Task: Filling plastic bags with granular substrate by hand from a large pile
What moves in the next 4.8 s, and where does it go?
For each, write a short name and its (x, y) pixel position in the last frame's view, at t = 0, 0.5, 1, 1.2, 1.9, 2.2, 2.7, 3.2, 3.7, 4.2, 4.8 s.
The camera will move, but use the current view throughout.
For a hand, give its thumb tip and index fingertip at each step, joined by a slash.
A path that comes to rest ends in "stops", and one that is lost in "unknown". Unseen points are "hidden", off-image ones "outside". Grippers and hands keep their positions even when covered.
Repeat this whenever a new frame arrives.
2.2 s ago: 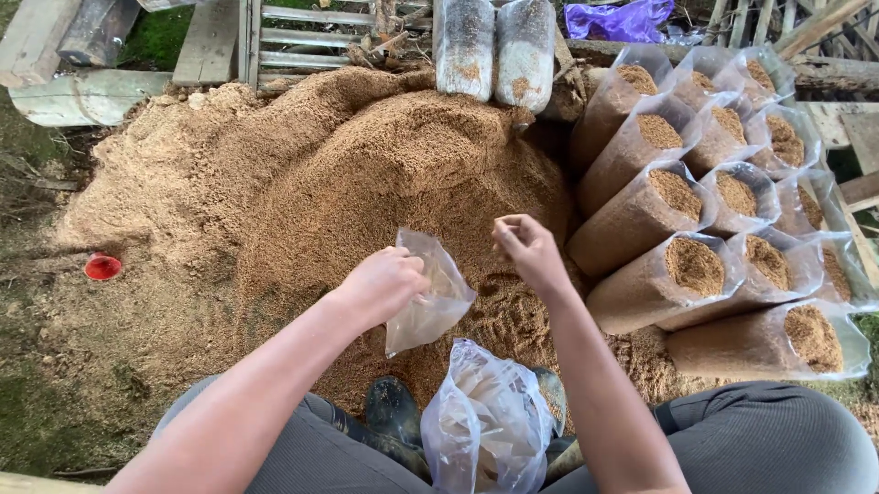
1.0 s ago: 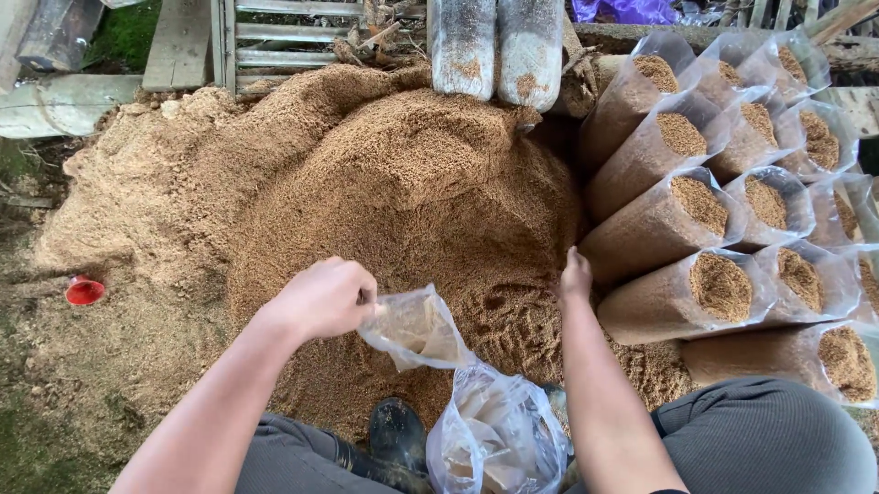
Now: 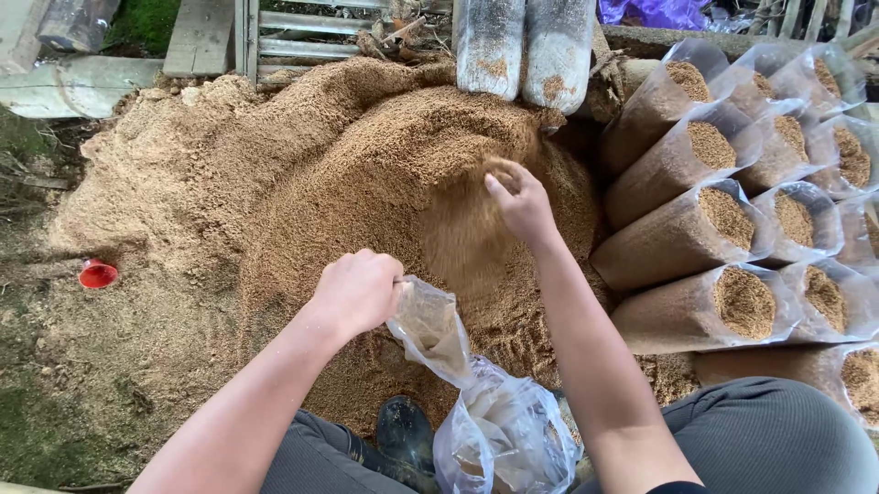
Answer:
small clear plastic bag: (431, 329) (438, 333) (451, 337) (445, 331) (441, 315) (436, 316) (427, 295) (428, 294) (436, 299) (440, 313) (438, 316)
left hand: (394, 286)/(389, 298) (409, 290)/(408, 273) (420, 323)/(405, 275) (421, 322)/(410, 277) (409, 280)/(405, 278) (405, 272)/(402, 274) (387, 262)/(392, 266) (392, 263)/(400, 267) (406, 265)/(412, 268) (414, 268)/(416, 270) (415, 265)/(414, 266)
right hand: (485, 180)/(488, 164) (483, 301)/(482, 276) (484, 262)/(489, 242) (469, 265)/(472, 237) (452, 296)/(436, 289) (437, 287)/(422, 272) (497, 294)/(511, 262) (461, 298)/(482, 275) (478, 253)/(482, 219) (457, 290)/(438, 263) (441, 288)/(420, 277)

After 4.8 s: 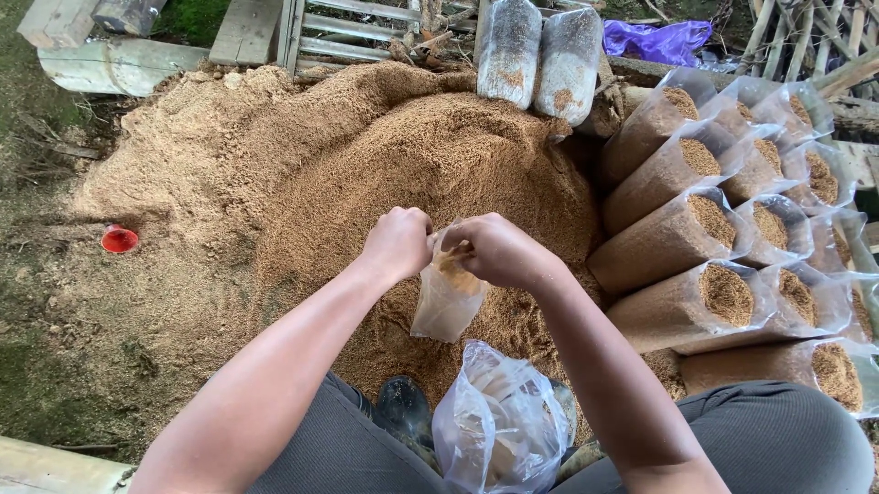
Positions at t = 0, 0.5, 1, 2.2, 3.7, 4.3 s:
small clear plastic bag: (448, 292) (450, 275) (445, 270) (456, 291) (439, 278) (444, 277)
left hand: (431, 242)/(429, 245) (426, 242)/(428, 248) (423, 235)/(427, 241) (440, 244)/(440, 246) (411, 250)/(414, 252) (415, 245)/(420, 248)
right hand: (457, 258)/(438, 248) (502, 206)/(501, 202) (508, 264)/(527, 262) (478, 263)/(457, 239) (470, 319)/(465, 320) (486, 306)/(484, 308)

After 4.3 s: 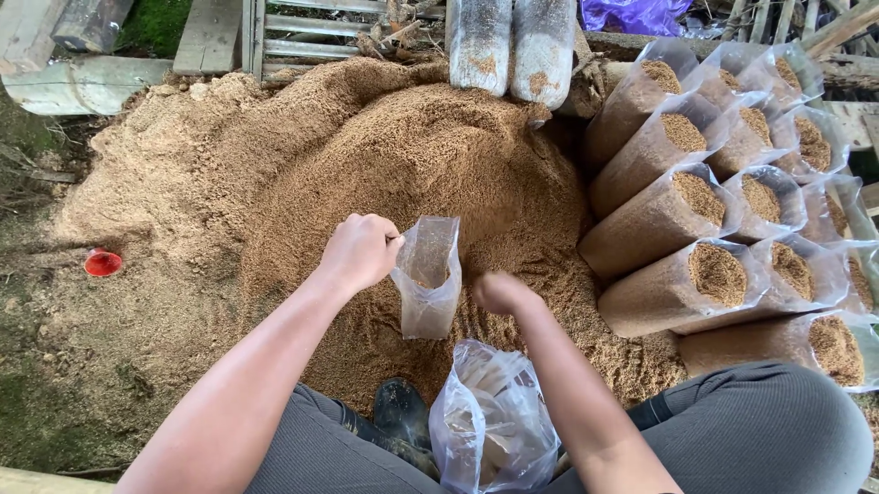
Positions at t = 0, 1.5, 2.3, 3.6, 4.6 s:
small clear plastic bag: (429, 277) (438, 274) (438, 295) (431, 272) (438, 294)
left hand: (396, 247)/(402, 249) (412, 244)/(419, 246) (419, 249)/(421, 252) (404, 245)/(408, 244) (416, 253)/(420, 251)
right hand: (479, 301)/(477, 303) (489, 232)/(495, 219) (449, 276)/(431, 256) (468, 261)/(494, 250) (453, 269)/(432, 243)

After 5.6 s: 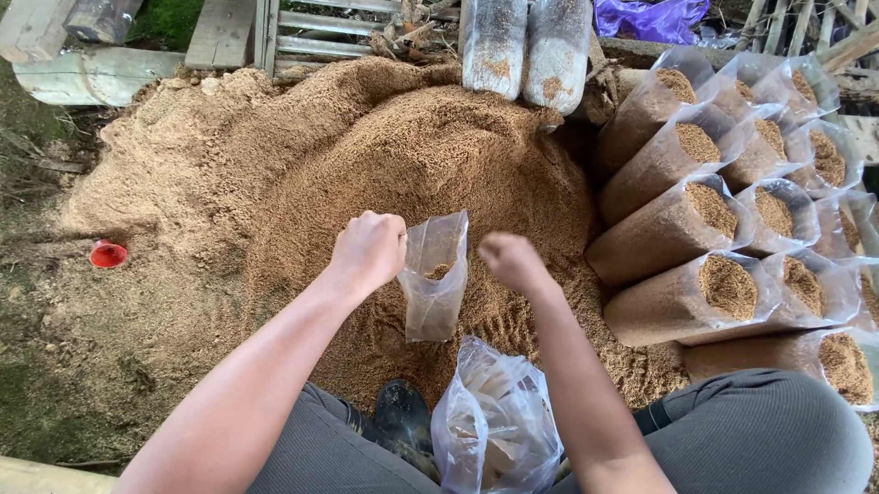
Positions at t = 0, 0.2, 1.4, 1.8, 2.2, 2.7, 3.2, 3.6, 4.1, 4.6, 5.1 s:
small clear plastic bag: (434, 277) (435, 275) (442, 275) (448, 279) (446, 297) (444, 294) (436, 280) (436, 277) (434, 274) (437, 277) (449, 277)
left hand: (399, 245)/(399, 253) (400, 244)/(402, 255) (417, 248)/(425, 252) (428, 248)/(431, 260) (428, 254)/(428, 262) (424, 256)/(427, 259) (408, 247)/(410, 254) (412, 247)/(413, 258) (410, 245)/(413, 256) (415, 249)/(419, 255) (423, 246)/(428, 251)
right hand: (485, 256)/(479, 256) (472, 316)/(473, 311) (472, 266)/(483, 253) (499, 215)/(504, 190) (459, 268)/(448, 248) (456, 270)/(437, 264) (479, 268)/(476, 264) (462, 280)/(463, 284) (475, 261)/(468, 241) (516, 246)/(521, 240) (479, 279)/(487, 267)

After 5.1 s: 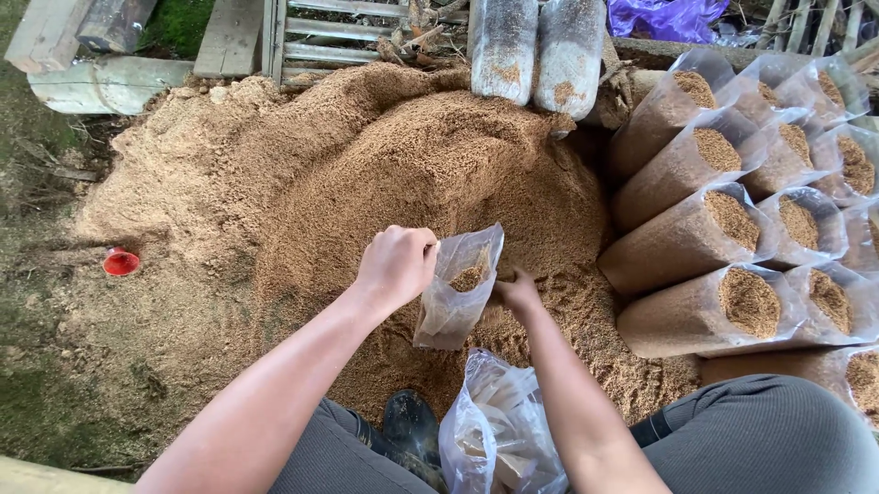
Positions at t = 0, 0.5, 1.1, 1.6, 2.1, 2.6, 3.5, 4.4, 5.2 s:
small clear plastic bag: (457, 287) (460, 291) (458, 301) (452, 295) (430, 286) (436, 277) (447, 283) (434, 296) (441, 284)
left hand: (431, 256)/(436, 261) (437, 259)/(437, 267) (437, 265)/(434, 272) (423, 264)/(425, 269) (403, 265)/(409, 271) (412, 236)/(407, 255) (429, 249)/(421, 269) (418, 256)/(410, 266) (414, 249)/(410, 261)
right hand: (488, 285)/(496, 273) (515, 224)/(521, 193) (484, 275)/(465, 254) (481, 230)/(479, 228) (480, 325)/(483, 318) (501, 257)/(516, 235) (497, 243)/(500, 226) (434, 285)/(415, 270) (499, 330)/(499, 329)

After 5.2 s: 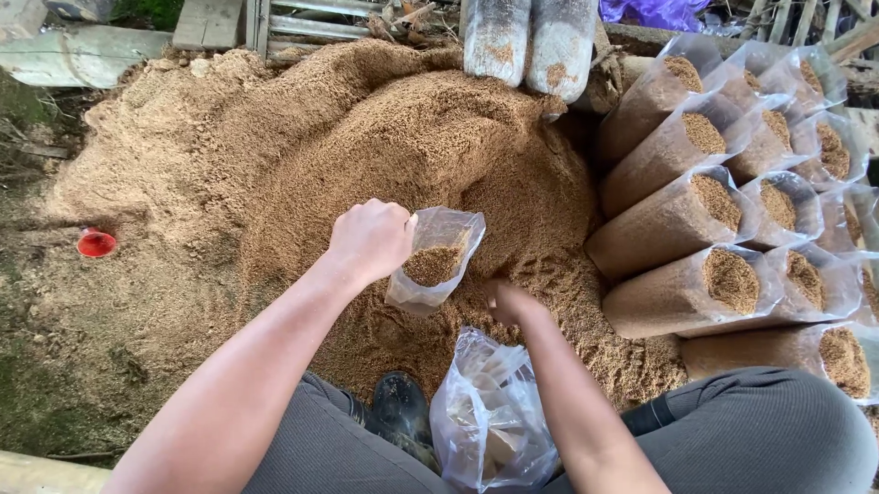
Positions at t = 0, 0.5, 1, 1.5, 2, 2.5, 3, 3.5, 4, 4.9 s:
small clear plastic bag: (434, 261) (429, 254) (430, 254) (432, 256) (430, 267) (421, 275) (429, 261) (432, 257) (432, 254) (426, 274)
right hand: (488, 311)/(489, 311) (532, 243)/(541, 244) (478, 258)/(491, 251) (502, 196)/(505, 176) (449, 255)/(436, 228) (428, 262)/(409, 251) (485, 214)/(480, 214) (451, 302)/(487, 280) (467, 265)/(488, 247) (442, 255)/(425, 216)

